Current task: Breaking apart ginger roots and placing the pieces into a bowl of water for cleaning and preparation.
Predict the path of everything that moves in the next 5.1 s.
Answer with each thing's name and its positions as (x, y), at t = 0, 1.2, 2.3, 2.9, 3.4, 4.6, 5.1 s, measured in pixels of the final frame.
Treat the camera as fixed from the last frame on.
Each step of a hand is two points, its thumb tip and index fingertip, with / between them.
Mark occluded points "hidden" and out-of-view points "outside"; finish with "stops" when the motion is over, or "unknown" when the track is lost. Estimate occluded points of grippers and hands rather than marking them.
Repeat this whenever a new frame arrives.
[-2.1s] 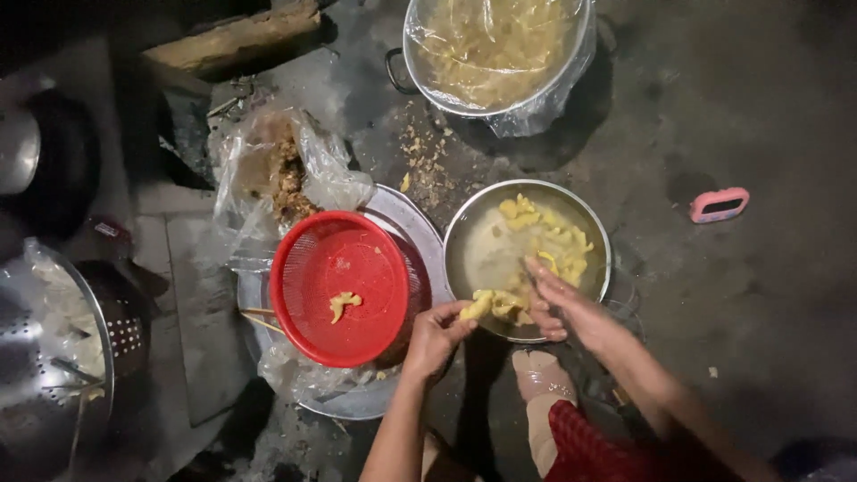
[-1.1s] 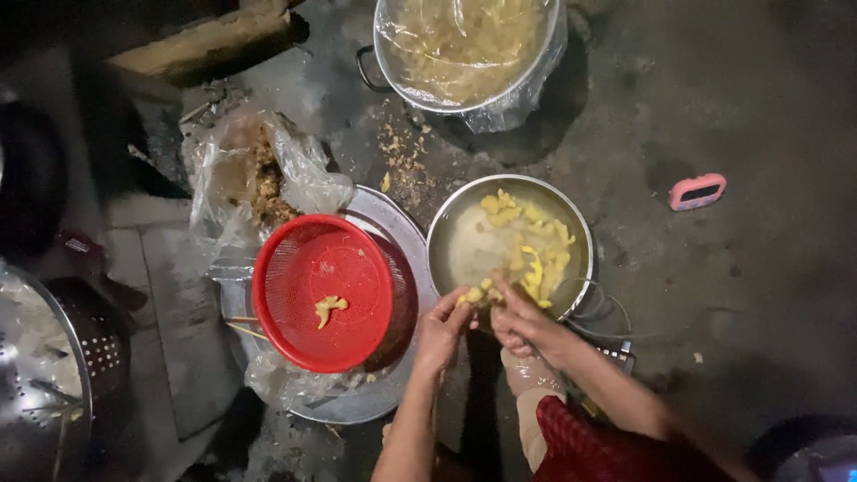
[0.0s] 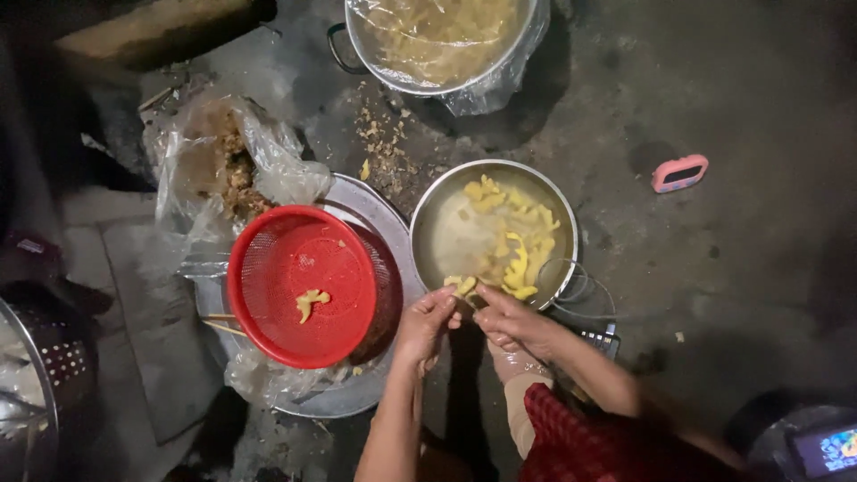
yellow ginger root piece: (462, 285) (454, 289) (461, 285) (460, 291) (455, 298) hidden (466, 268)
long kitchen knife: (513, 341) (507, 332) (520, 351) hidden hidden (553, 327) (525, 316)
left hand: (454, 299)/(454, 289) (456, 301)/(447, 285) (456, 299)/(456, 286) (457, 311)/(449, 290) (458, 317)/(439, 287) (464, 277)/(456, 258) (469, 271)/(475, 264)
right hand: (479, 321)/(472, 285) (479, 315)/(482, 266) (477, 321)/(474, 284) (490, 305)/(485, 262) (489, 310)/(476, 282) (483, 263)/(479, 241) (484, 274)/(486, 245)

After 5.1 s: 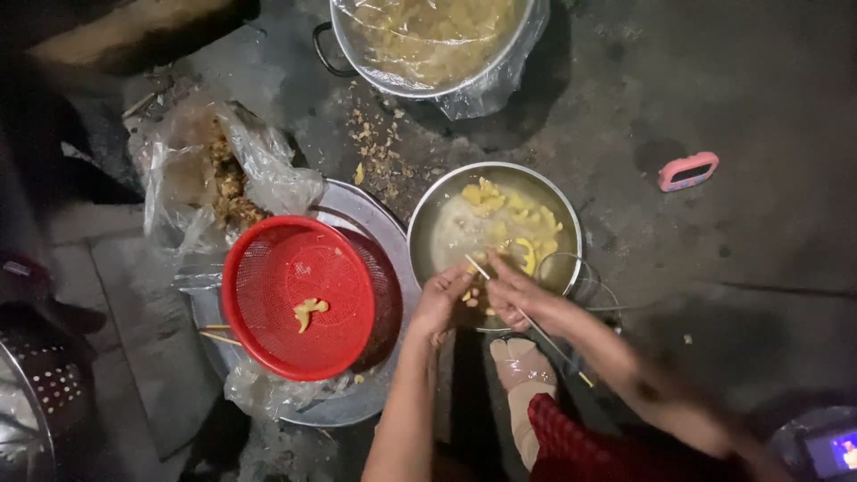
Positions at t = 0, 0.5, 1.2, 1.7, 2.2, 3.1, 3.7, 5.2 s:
yellow ginger root piece: (469, 272) (459, 290) (451, 302) (459, 298) (459, 303) (458, 318) (442, 305) (455, 297)
long kitchen knife: (530, 323) (540, 346) (529, 353) (549, 337) (552, 355) (553, 353) (545, 325) (554, 316)
left hand: (472, 275)/(478, 267) (459, 304)/(459, 280) (457, 303)/(454, 284) (463, 311)/(458, 289) (455, 316)/(462, 296) (451, 327)/(459, 305) (436, 308)/(452, 296) (447, 301)/(445, 275)
right hand: (487, 281)/(489, 248) (483, 308)/(481, 261) (476, 319)/(469, 286) (503, 302)/(488, 273) (503, 307)/(482, 278) (504, 306)/(494, 316) (484, 275)/(482, 247) (493, 275)/(503, 242)

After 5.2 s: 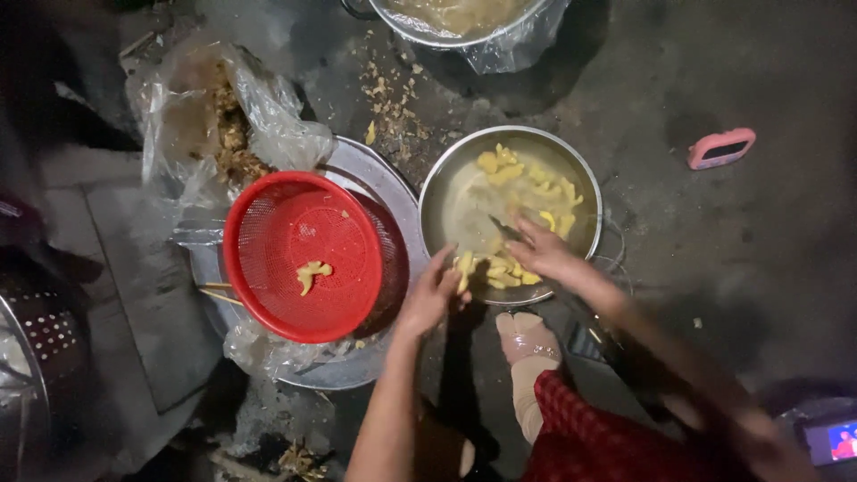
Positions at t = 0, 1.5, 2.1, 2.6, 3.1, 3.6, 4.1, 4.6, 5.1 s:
yellow ginger root piece: (463, 270) (467, 272) (464, 270) (461, 290) (468, 281) (466, 287) (466, 288) (463, 244) (472, 266)
long kitchen knife: (565, 295) hidden (533, 331) (531, 344) (563, 338) (569, 313) (551, 287) (536, 265) (538, 319)
left hand: (455, 274)/(454, 248) (455, 286)/(454, 268) (459, 281)/(463, 264) (463, 298)/(471, 283) (462, 294)/(468, 271) (459, 308)/(457, 284) (462, 304)/(457, 282) (461, 247)/(459, 238) (472, 273)/(466, 262)
right hand: (505, 250)/(517, 217) (508, 266)/(495, 243) (478, 304)/(475, 243) (485, 319)/(475, 274) (498, 299)/(491, 234) (528, 266)/(514, 243) (519, 282)/(501, 284) (492, 242)/(503, 202) (496, 282)/(490, 248)

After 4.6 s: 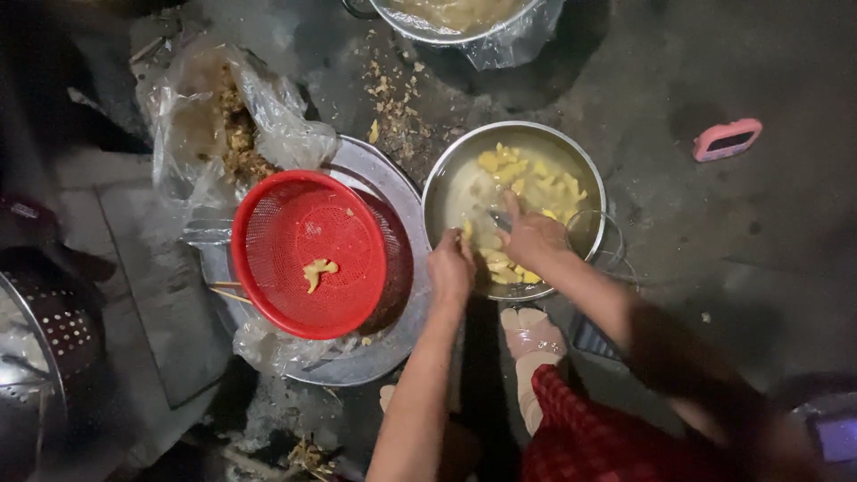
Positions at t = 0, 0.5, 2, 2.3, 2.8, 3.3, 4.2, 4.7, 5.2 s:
yellow ginger root piece: (465, 238) (474, 260) (463, 273) (449, 274) (459, 280) (458, 281) (464, 270) (475, 276) (474, 273)
long kitchen knife: (538, 258) (540, 312) (535, 324) (564, 308) (559, 294) (562, 307) (571, 299) (552, 305) (547, 316)
left hand: (463, 241)/(461, 233) (474, 267)/(468, 256) (464, 292)/(463, 290) (446, 286)/(437, 283) (451, 300)/(448, 285) (451, 300)/(445, 288) (465, 291)/(460, 272) (467, 294)/(470, 278) (469, 280)/(470, 273)
right hand: (494, 236)/(504, 196) (497, 276)/(491, 242) (480, 287)/(469, 250) (514, 265)/(511, 226) (523, 254)/(508, 237) (520, 252)/(502, 249) (531, 254)/(517, 222) (515, 268)/(499, 252) (505, 277)/(487, 264)

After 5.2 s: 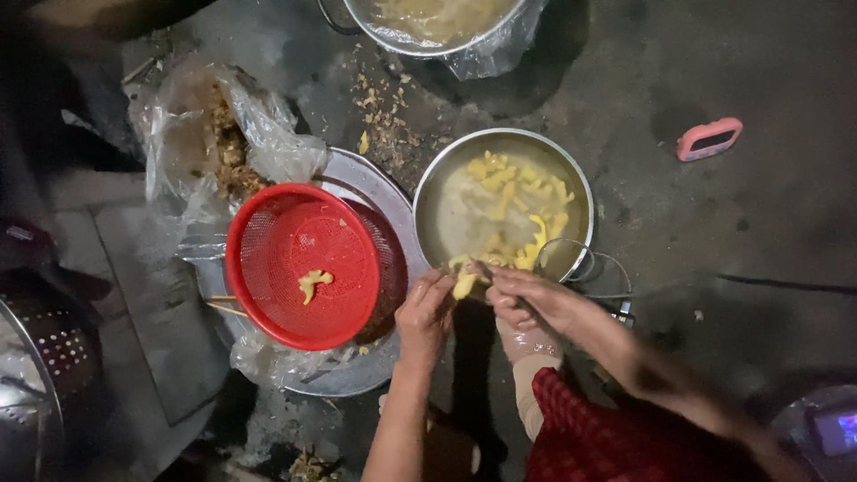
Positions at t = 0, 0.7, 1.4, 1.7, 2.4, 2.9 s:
yellow ginger root piece: (465, 280) (466, 246) (464, 270) (464, 276) (451, 292) (452, 271)
long kitchen knife: (538, 320) (539, 301) (537, 332) (533, 308) (530, 339) (538, 317)
left hand: (460, 287)/(461, 280) (468, 256)/(458, 239) (469, 290)/(463, 266) (458, 291)/(459, 270) (458, 296)/(449, 288) (446, 283)/(439, 264)
right hand: (495, 283)/(477, 270) (483, 262)/(496, 220) (484, 292)/(481, 244) (507, 274)/(493, 263) (468, 305)/(462, 266) (495, 281)/(480, 252)

